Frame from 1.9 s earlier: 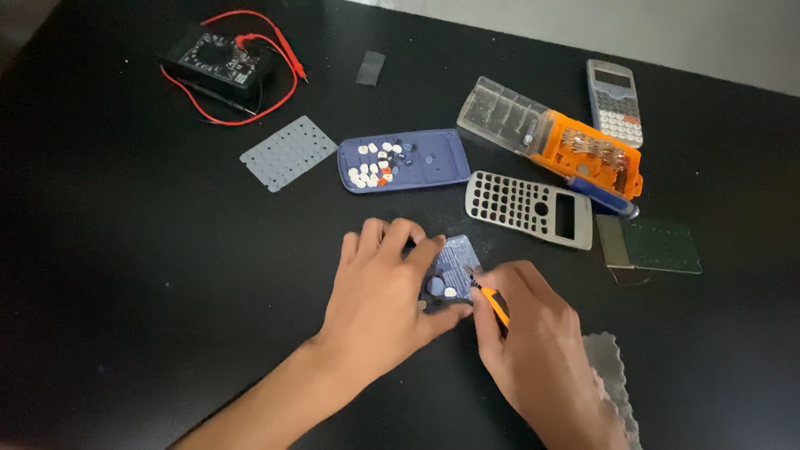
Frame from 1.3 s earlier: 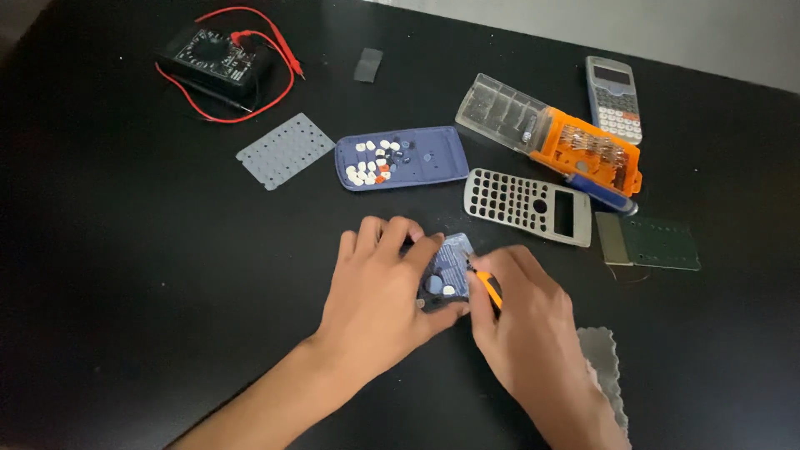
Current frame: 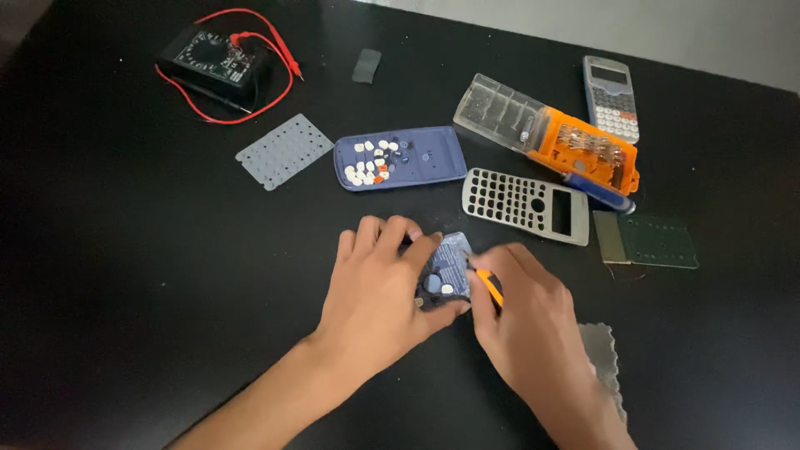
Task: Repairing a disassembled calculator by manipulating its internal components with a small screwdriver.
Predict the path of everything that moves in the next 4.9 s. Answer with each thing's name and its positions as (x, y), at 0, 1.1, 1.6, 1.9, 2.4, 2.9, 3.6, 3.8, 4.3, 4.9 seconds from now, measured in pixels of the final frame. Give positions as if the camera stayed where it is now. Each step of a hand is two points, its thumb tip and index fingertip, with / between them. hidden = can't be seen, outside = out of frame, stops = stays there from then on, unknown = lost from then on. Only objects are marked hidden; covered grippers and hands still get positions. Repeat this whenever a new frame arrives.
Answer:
orange and black precision tool: (490, 286) (503, 300) (504, 294) (507, 285) (526, 323) (525, 312) stops
left hand: (461, 309)/(436, 241) (463, 310)/(436, 242) (463, 308)/(437, 241) (466, 306)/(439, 243) (462, 307)/(437, 239) (445, 311)/(458, 238) stops
right hand: (474, 279)/(474, 273) (488, 294)/(488, 289) (487, 290)/(489, 282) (490, 279)/(488, 267) (505, 312)/(492, 301) (494, 311)/(486, 304) (495, 310)/(483, 302) (491, 311)/(482, 300) (497, 302)/(484, 302) (493, 307)/(479, 301)

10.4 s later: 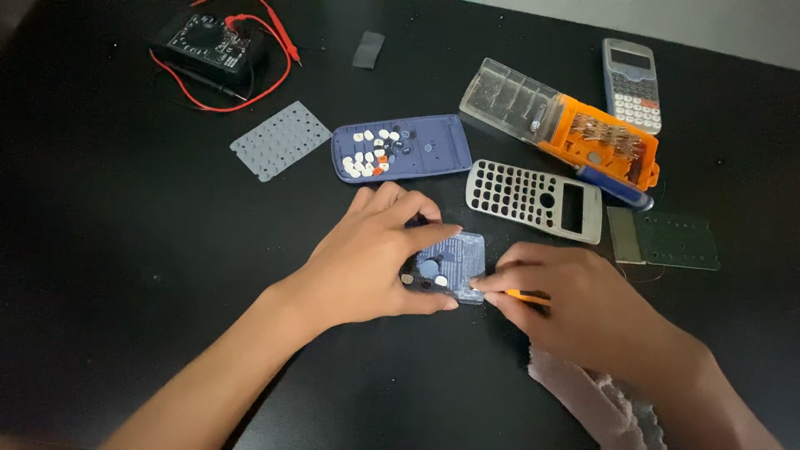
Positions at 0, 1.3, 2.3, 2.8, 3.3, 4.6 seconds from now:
orange and black precision tool: (522, 296) (513, 309) (513, 308) (507, 308) (515, 306) (511, 313)
right hand: (500, 295)/(475, 291) (484, 301)/(475, 290) (487, 305)/(471, 294) stops

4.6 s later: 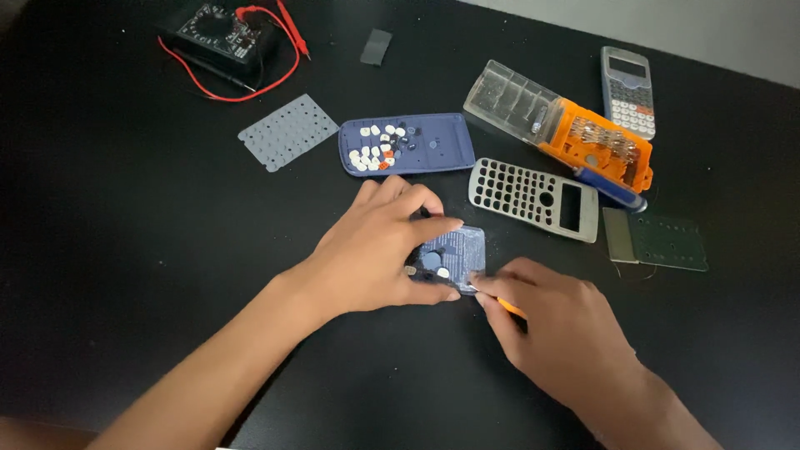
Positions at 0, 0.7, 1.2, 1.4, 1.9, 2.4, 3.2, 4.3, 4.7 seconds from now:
orange and black precision tool: (510, 306) (507, 305) (501, 306) (499, 310) (502, 301) (503, 307) (528, 270) (521, 282) (525, 281)
right hand: (487, 300)/(473, 282) (485, 295)/(473, 271) (481, 292)/(474, 275) (479, 299)/(471, 272) (481, 292)/(476, 276) (483, 302)/(470, 282) (498, 269)/(488, 261) (487, 292)/(472, 285) (493, 295)/(477, 289)

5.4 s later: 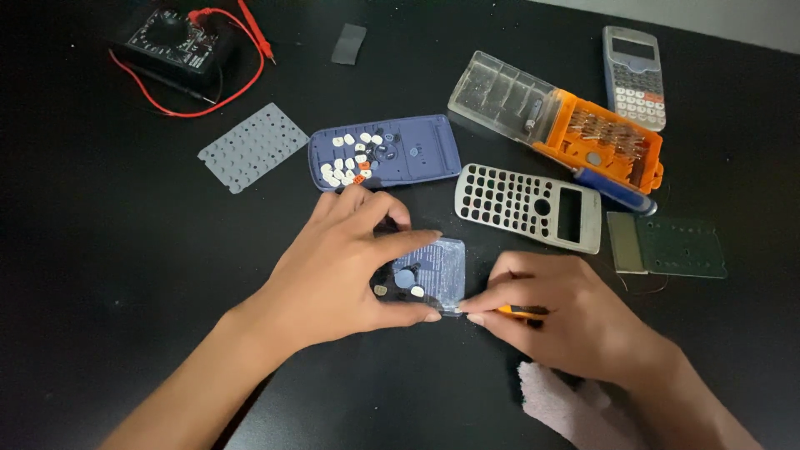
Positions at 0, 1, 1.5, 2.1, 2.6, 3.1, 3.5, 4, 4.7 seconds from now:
right hand: (475, 315)/(461, 308) (480, 312)/(467, 308) (482, 313)/(467, 310) (485, 317)/(473, 313) (479, 305)/(466, 300) (481, 309)/(478, 315) (475, 309)/(466, 307) (479, 312)/(481, 311) (480, 312)/(478, 314)

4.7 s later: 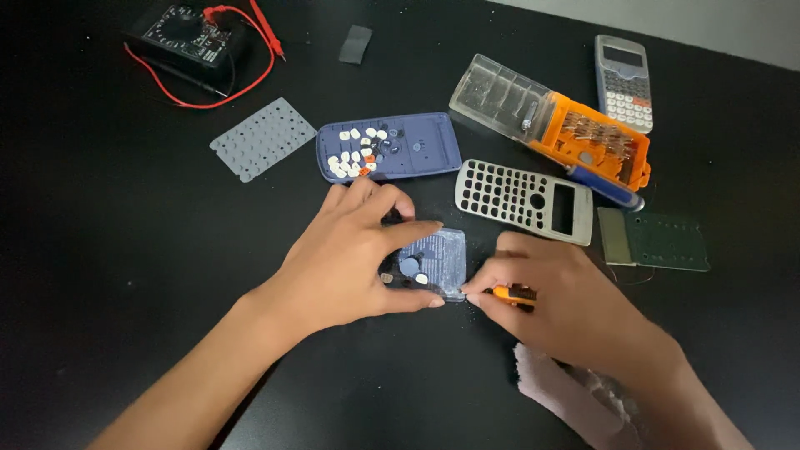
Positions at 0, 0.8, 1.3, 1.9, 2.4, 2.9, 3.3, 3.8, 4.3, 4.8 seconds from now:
left hand: (435, 305)/(436, 230) (436, 304)/(436, 230) (434, 305)/(436, 231) (436, 305)/(437, 231) (437, 302)/(438, 230) (413, 313)/(429, 198) (370, 310)/(392, 211) (375, 310)/(400, 218) (378, 305)/(414, 216) (379, 305)/(413, 218)
right hand: (478, 300)/(477, 301) (476, 291)/(475, 299) (481, 297)/(474, 303) (476, 300)/(466, 294) (467, 296)/(463, 302) (488, 293)/(474, 287) (494, 298)/(475, 285) (480, 297)/(467, 292) stops

